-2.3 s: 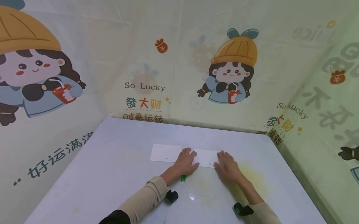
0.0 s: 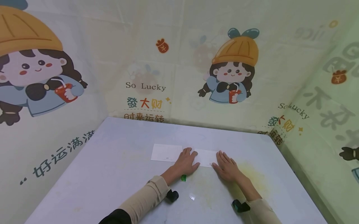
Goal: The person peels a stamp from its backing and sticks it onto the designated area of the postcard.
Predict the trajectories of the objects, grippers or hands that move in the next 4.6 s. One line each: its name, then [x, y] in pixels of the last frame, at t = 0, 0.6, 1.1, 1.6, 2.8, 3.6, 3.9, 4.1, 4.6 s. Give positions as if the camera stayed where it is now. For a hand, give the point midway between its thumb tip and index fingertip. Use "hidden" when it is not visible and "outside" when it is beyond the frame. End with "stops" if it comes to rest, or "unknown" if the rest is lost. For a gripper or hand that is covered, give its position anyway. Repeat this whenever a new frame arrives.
right hand: [216, 160] [218, 160] [218, 160] [220, 160] [223, 160] [227, 154] [228, 155] stops

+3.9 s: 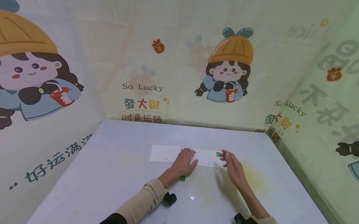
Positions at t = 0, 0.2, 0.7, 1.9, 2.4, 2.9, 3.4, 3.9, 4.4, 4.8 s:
left hand: [196, 158] [196, 157] [196, 157] [191, 161] [186, 160] [179, 158] [173, 158] [163, 159] [156, 158] [152, 158]
right hand: [225, 154] [226, 154] [226, 156] [216, 163] [211, 164] [206, 164] [202, 164] [198, 164] [194, 165] [191, 168]

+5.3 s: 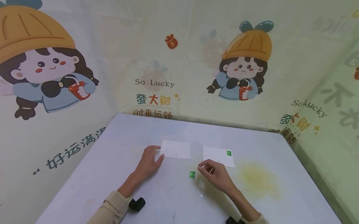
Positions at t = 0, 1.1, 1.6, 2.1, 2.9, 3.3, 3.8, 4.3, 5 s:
right hand: [198, 170] [197, 173] [197, 174] [195, 174] stops

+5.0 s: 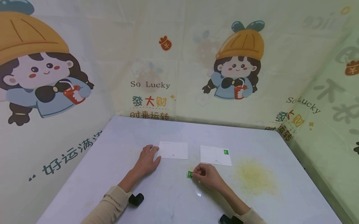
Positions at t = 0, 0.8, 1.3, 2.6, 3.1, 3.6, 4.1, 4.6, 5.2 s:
left hand: [158, 154] [157, 155] [158, 157] [167, 161] [169, 163] [175, 168] [183, 175] [187, 177] [188, 178]

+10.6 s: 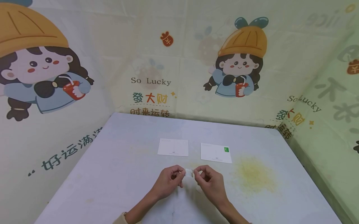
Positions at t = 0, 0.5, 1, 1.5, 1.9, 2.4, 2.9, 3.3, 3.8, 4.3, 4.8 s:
right hand: [194, 174] [196, 175] [197, 176] [196, 175] [193, 178] [191, 179] [189, 180] [188, 181] [187, 182] [188, 180] [190, 177]

